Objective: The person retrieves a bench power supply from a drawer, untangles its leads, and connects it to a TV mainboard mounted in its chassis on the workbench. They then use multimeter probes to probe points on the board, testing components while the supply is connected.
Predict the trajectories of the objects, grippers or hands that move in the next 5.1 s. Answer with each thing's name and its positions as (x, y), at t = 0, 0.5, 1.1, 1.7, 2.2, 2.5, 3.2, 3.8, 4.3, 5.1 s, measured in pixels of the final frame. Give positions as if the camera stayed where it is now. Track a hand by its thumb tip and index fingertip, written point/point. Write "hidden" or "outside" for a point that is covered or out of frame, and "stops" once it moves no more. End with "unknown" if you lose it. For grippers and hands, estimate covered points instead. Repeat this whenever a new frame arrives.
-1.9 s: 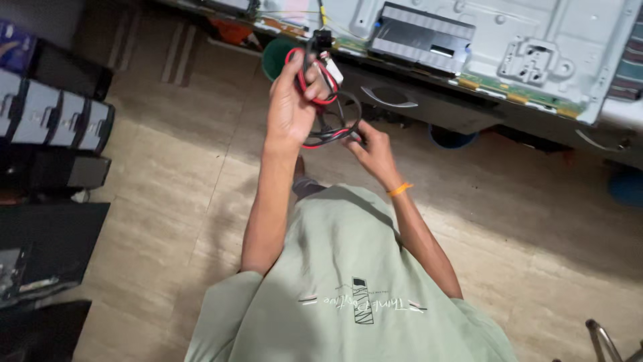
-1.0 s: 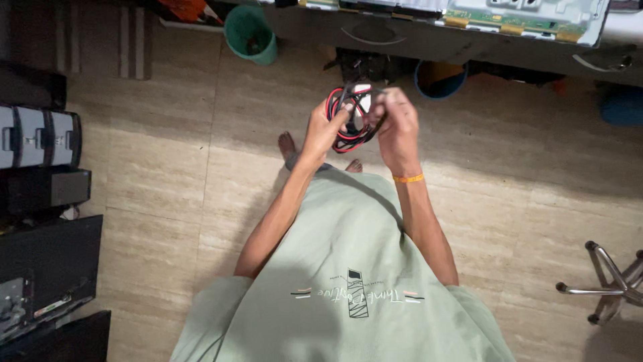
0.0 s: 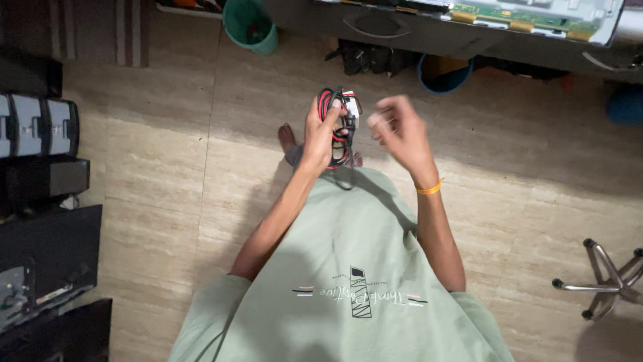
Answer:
white power supply box with red and black leads: (347, 109) (341, 101) (334, 114) (318, 103) (384, 125) (369, 138) (425, 137) (358, 157) (411, 130) (405, 148)
left hand: (338, 102)/(339, 100) (348, 129)/(342, 119) (352, 117)/(350, 118) (313, 86)/(318, 99) (354, 101)/(361, 131) (359, 70)/(361, 77) (334, 65)/(349, 79) (359, 52)/(369, 66) (352, 115)/(344, 83) (348, 91)/(342, 78)
right hand: (376, 121)/(380, 107) (362, 147)/(364, 136) (385, 163)/(382, 152) (411, 146)/(414, 141) (374, 145)/(412, 102) (379, 117)/(381, 112) (445, 124)/(457, 112) (368, 157)/(372, 152) (409, 149)/(411, 141) (405, 142)/(409, 140)

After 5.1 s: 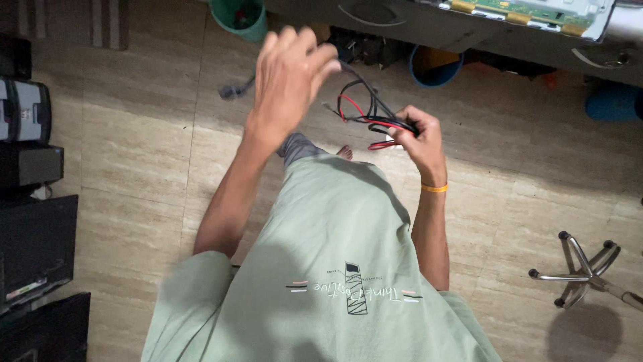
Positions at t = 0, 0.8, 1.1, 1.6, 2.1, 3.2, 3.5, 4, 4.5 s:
white power supply box with red and black leads: (392, 135) (382, 148) (365, 144) (346, 131) (397, 142) (412, 147) (397, 150) (409, 136) (369, 151)
left hand: (336, 73)/(330, 58) (385, 151)/(374, 144) (374, 140)/(365, 139) (350, 99)/(343, 108) (341, 95)/(340, 105) (333, 65)/(339, 79) (332, 57)/(304, 68) (276, 71)/(283, 87) (349, 124)/(340, 100)
right hand: (392, 129)/(396, 127) (416, 108)/(401, 120) (415, 110)/(397, 105) (357, 125)/(354, 121) (404, 124)/(408, 124) (420, 136)/(418, 126) (419, 130)/(421, 128) (453, 115)/(446, 112) (408, 108)/(414, 90)

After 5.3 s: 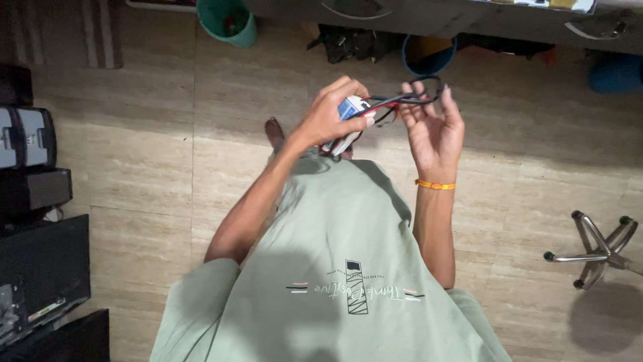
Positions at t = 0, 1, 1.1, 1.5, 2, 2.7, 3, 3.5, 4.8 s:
white power supply box with red and black leads: (347, 121) (315, 138) (304, 140) (282, 118) (305, 160) (292, 138) (303, 155) (306, 151) (289, 131)
left hand: (369, 121)/(363, 98) (320, 85)/(337, 91) (322, 93)/(330, 98) (278, 69)/(281, 73) (337, 145)/(347, 146) (310, 101)/(314, 109) (311, 112)/(345, 110) (312, 100)/(344, 132) (288, 83)/(308, 108)
right hand: (449, 92)/(433, 85) (328, 95)/(328, 92) (340, 91)/(340, 91) (379, 111)/(384, 106) (370, 119)/(370, 97) (433, 95)/(429, 90) (415, 103)/(415, 96) (349, 135)/(349, 135) (375, 155)/(364, 116)

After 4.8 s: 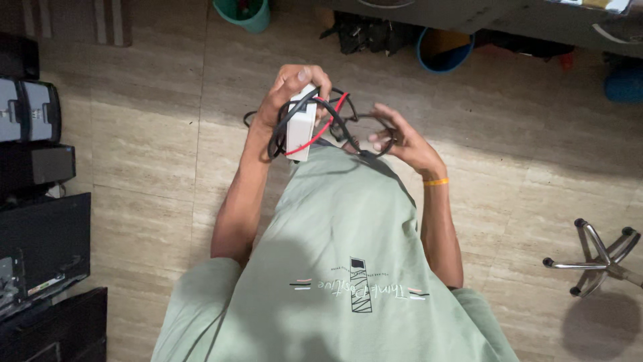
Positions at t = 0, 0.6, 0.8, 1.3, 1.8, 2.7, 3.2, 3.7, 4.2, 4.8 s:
white power supply box with red and black leads: (301, 123) (291, 135) (306, 126) (300, 144) (290, 149) (294, 112) (318, 126) (330, 139) (326, 136) (338, 133)
left hand: (305, 74)/(321, 101) (266, 72)/(306, 108) (275, 58)/(313, 86) (265, 61)/(306, 95) (267, 77)/(296, 111) (250, 49)/(278, 66) (322, 54)/(337, 84) (358, 81)/(373, 96) (352, 95)/(355, 98) (351, 87)/(356, 85)
right hand: (384, 152)/(375, 113) (329, 160)/(320, 139) (327, 139)/(326, 119) (328, 128)/(327, 117) (340, 134)/(332, 132) (409, 128)/(409, 95) (367, 143)/(369, 148) (369, 119)/(365, 109) (350, 151)/(354, 119) (351, 134)/(364, 98)

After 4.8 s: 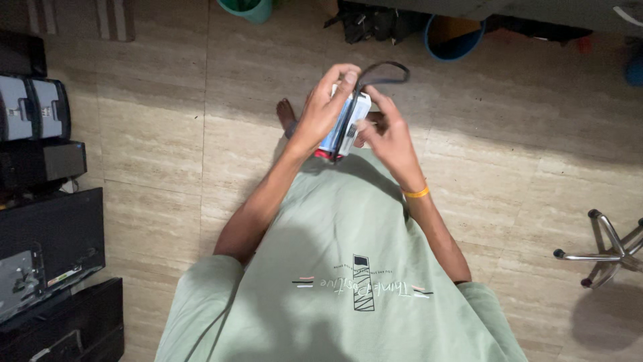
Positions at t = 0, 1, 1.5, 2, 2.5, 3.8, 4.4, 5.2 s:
white power supply box with red and black leads: (342, 123) (289, 103) (120, 91) (267, 110) (282, 122) (309, 115) (311, 114) (122, 66)
left hand: (352, 74)/(357, 72) (299, 55)/(294, 69) (27, 58)/(102, 57) (195, 29)/(259, 55) (215, 16)/(288, 55) (305, 49)/(321, 73) (306, 44)/(323, 67) (65, 46)/(93, 13)
right hand: (355, 122)/(366, 84) (416, 92)/(410, 94) (470, 106)/(466, 107) (416, 86)/(431, 63) (343, 101)/(348, 95) (467, 73)/(460, 62) (570, 103)/(545, 92) (446, 120)/(453, 117)

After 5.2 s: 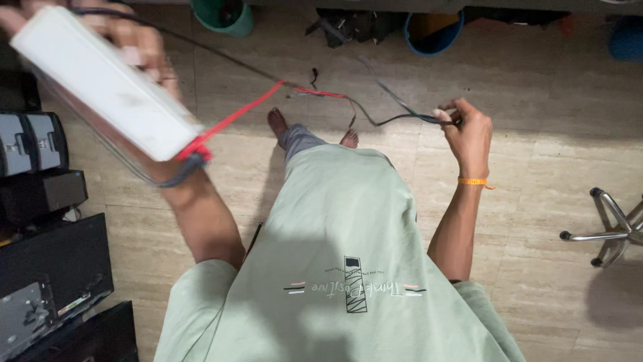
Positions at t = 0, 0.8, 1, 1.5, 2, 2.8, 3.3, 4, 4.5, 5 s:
white power supply box with red and black leads: (106, 85) (35, 215) (151, 133) (307, 138) (273, 150) (175, 136) (301, 110) (368, 112) (369, 98) (381, 95)
left hand: (43, 69)/(70, 34) outside (100, 77)/(123, 76) (330, 106)/(340, 96) (288, 113)/(290, 112) (149, 85)/(157, 83) (287, 46)/(305, 62) (370, 179)/(376, 96) (373, 146)/(362, 99) (287, 129)/(346, 96)
right hand: (438, 113)/(445, 109) (415, 138)/(415, 142) (409, 139)/(413, 142) (374, 111)/(376, 99) (389, 113)/(398, 110) (496, 140)/(471, 139) (400, 112)/(393, 95) (382, 100)/(385, 72) (386, 93)/(392, 60) (399, 112)/(428, 66)

